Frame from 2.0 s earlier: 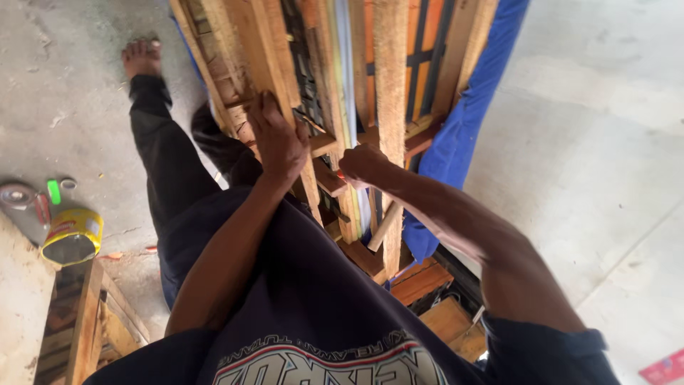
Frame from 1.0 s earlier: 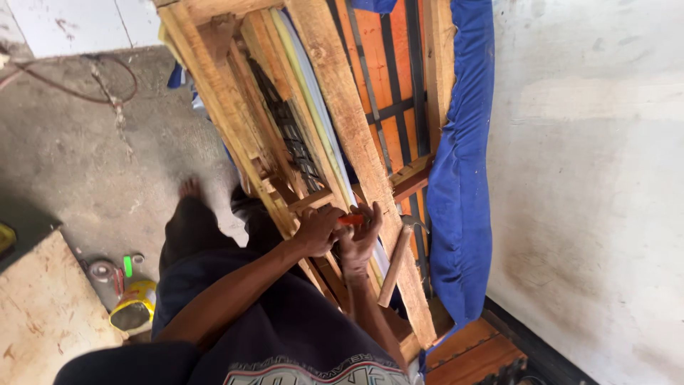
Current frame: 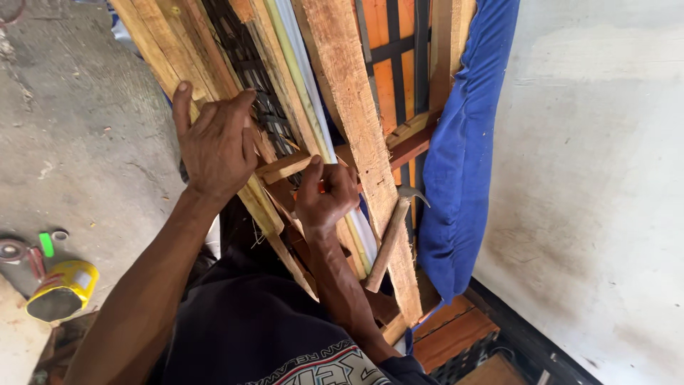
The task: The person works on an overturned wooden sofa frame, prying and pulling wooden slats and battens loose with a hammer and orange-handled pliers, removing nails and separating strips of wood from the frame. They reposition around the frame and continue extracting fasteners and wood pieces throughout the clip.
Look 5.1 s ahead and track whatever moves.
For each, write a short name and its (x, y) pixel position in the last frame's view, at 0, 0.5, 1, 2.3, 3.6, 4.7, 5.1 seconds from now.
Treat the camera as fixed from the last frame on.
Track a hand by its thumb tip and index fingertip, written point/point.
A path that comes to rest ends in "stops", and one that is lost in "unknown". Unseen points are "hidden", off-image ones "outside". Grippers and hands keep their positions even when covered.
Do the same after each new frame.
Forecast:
orange-handled pliers: (324, 187) (314, 183) (305, 180) (318, 272) (273, 247) (246, 209) (246, 209)
long wooden slat with blocks: (248, 187) (243, 179) (257, 174) (256, 198) (226, 187) (233, 200) (233, 200)
left hand: (245, 123)/(248, 99) (221, 100)/(217, 60) (241, 92)/(251, 72) (292, 187)/(287, 173) (254, 189)/(241, 184) (251, 221)/(238, 223) (246, 225)/(233, 223)
right hand: (318, 160)/(317, 188) (302, 105)/(304, 122) (305, 127)/(315, 119) (296, 277)/(303, 265) (261, 248)/(248, 263) (266, 259)/(267, 235) (357, 223)/(369, 230)

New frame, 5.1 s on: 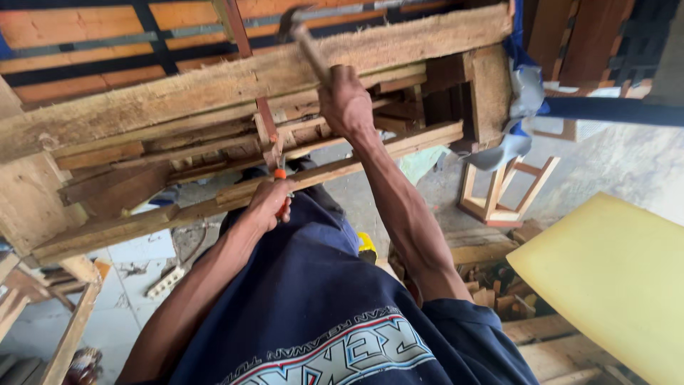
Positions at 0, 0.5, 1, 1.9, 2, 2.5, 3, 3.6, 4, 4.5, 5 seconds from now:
orange-handled pliers: (280, 178) (276, 181) (275, 179) (268, 183) (262, 187) (229, 188) (224, 187) (207, 182) (220, 183) (227, 184) (240, 183)
wooden-handled claw hammer: (317, 62) (314, 200) (357, 187) (426, 187) (412, 192) (334, 202) (291, 208) (395, 226) (351, 211) (312, 197) (337, 179)
left hand: (292, 182)/(289, 190) (291, 186)/(287, 192) (289, 187)/(283, 193) (282, 191)/(282, 193) (269, 195)/(270, 195) (237, 194)/(236, 192) (230, 196)/(230, 195) (213, 191)/(219, 191) (230, 192)/(229, 191) (230, 197)/(238, 190) (249, 190)/(255, 184)
right hand: (314, 82)/(328, 67) (313, 209)/(314, 203) (346, 198)/(338, 198) (391, 196)/(406, 190) (386, 199)/(398, 192) (321, 205)/(326, 202) (326, 212)/(329, 203) (364, 222)/(354, 223) (335, 210)/(336, 212) (307, 204)/(303, 201) (329, 186)/(344, 171)

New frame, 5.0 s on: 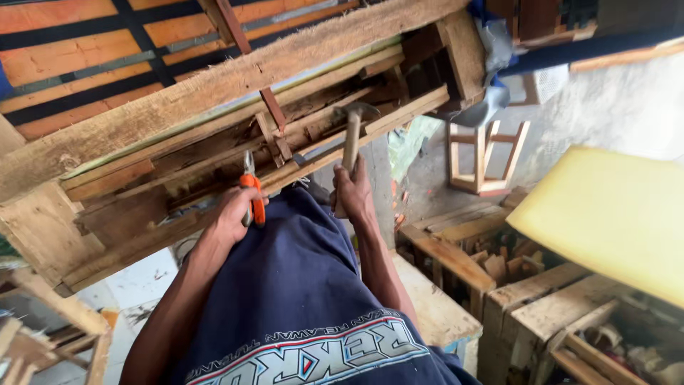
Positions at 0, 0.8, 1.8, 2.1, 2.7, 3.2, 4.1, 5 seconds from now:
orange-handled pliers: (250, 185) (282, 174) (296, 140) (295, 110) (294, 108) (303, 115) (329, 113) (279, 189)
wooden-handled claw hammer: (348, 156) (326, 57) outside stops
long wooden slat with blocks: (273, 182) (273, 182) (273, 182) (264, 176) (224, 198) (216, 202) (254, 189) (263, 176)
left hand: (261, 190)/(264, 185) (293, 164)/(290, 162) (292, 144)/(299, 139) (240, 172)/(244, 163) (161, 207)/(168, 198) (158, 214)/(175, 210) (178, 222)/(193, 224) (245, 215)/(243, 212)
right hand: (341, 165)/(350, 152) (339, 88)/(331, 44) (305, 149)/(311, 146) (315, 128)/(303, 107) (308, 124)/(294, 95) (313, 124)/(288, 94) (338, 135)/(333, 99) (300, 189)/(283, 181)

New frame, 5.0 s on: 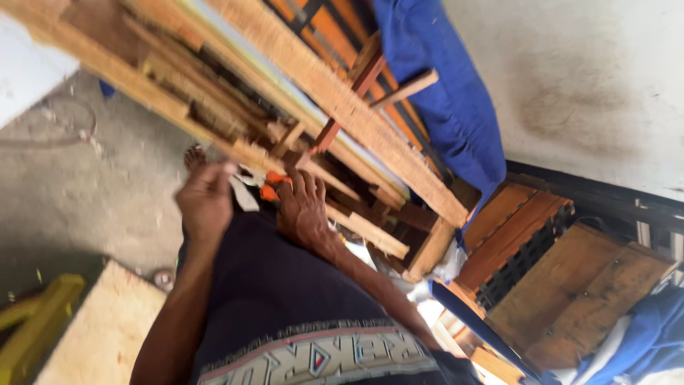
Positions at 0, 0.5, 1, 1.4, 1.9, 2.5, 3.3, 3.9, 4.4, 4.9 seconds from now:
orange-handled pliers: (269, 186) (251, 214) (208, 274) (246, 241) (309, 212) (392, 147) (394, 144) stops
left hand: (224, 169)/(225, 166) (47, 378)/(62, 367) outside outside (281, 274)/(291, 284) (266, 151)/(233, 155) (290, 204)/(280, 153) (281, 188)/(275, 159) (280, 186)/(274, 155) (279, 188)/(275, 153)
right hand: (281, 204)/(280, 186) (271, 235)/(261, 215) (236, 282)/(220, 267) (266, 257)/(260, 244) (326, 229)/(320, 219) (381, 162)/(388, 153) (379, 158)/(388, 152) (380, 156)/(388, 148) stops

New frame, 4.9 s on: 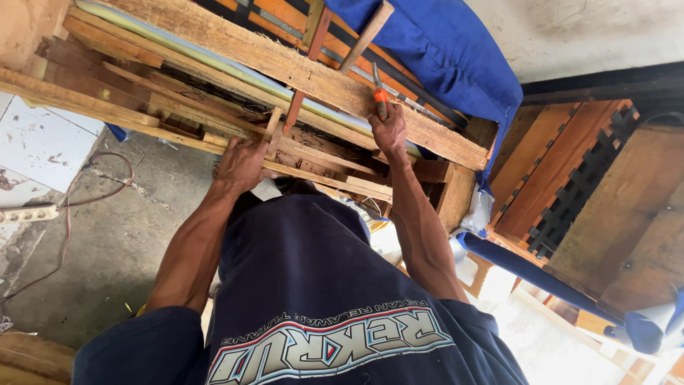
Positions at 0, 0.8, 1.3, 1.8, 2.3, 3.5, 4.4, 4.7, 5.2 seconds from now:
orange-handled pliers: (379, 94) (379, 88) (380, 158) (336, 248) (381, 251) (393, 236) stops
left hand: (276, 177)/(264, 144) (273, 179)/(263, 132) (272, 175)/(259, 125) (269, 180)/(262, 125) (268, 171)/(258, 120) (261, 173)/(244, 128) (256, 174)/(240, 135) stops
right hand: (368, 113)/(373, 108) (368, 103)/(368, 96) (363, 172)/(366, 169) (319, 253)/(319, 248) (370, 251)/(368, 244) (387, 232)/(392, 237) (383, 231)/(389, 232) (386, 232)/(391, 231) (386, 240)/(382, 246)

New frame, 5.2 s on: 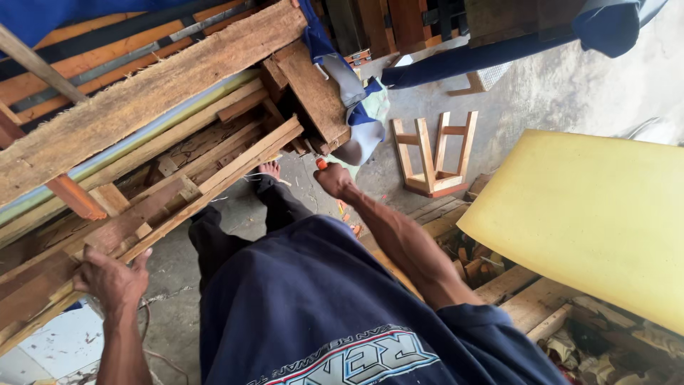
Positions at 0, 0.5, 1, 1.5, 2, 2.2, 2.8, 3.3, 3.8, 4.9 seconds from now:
orange-handled pliers: (321, 163) (322, 167) (320, 170) (321, 166) (327, 167) (329, 168) (324, 168) (321, 169) (322, 182) (320, 176)
long wooden slat with blocks: (123, 257) (136, 251) stops
left hand: (154, 248)/(86, 243) (212, 236)/(168, 225) (334, 169)/(321, 172) (342, 157)/(331, 170) (345, 156)/(342, 163) (337, 170)/(331, 168) (299, 183)/(281, 166) (340, 166)/(340, 163) (248, 193)/(235, 177) (231, 190)/(209, 170)
right hand: (314, 171)/(322, 175) (314, 172)/(320, 171) (306, 174)/(312, 166) (308, 178)/(307, 168) (317, 171)/(324, 155) (317, 174)/(319, 173) (306, 172)/(310, 167) (305, 175)/(314, 176) (312, 189)/(318, 166) (315, 183)/(315, 162)

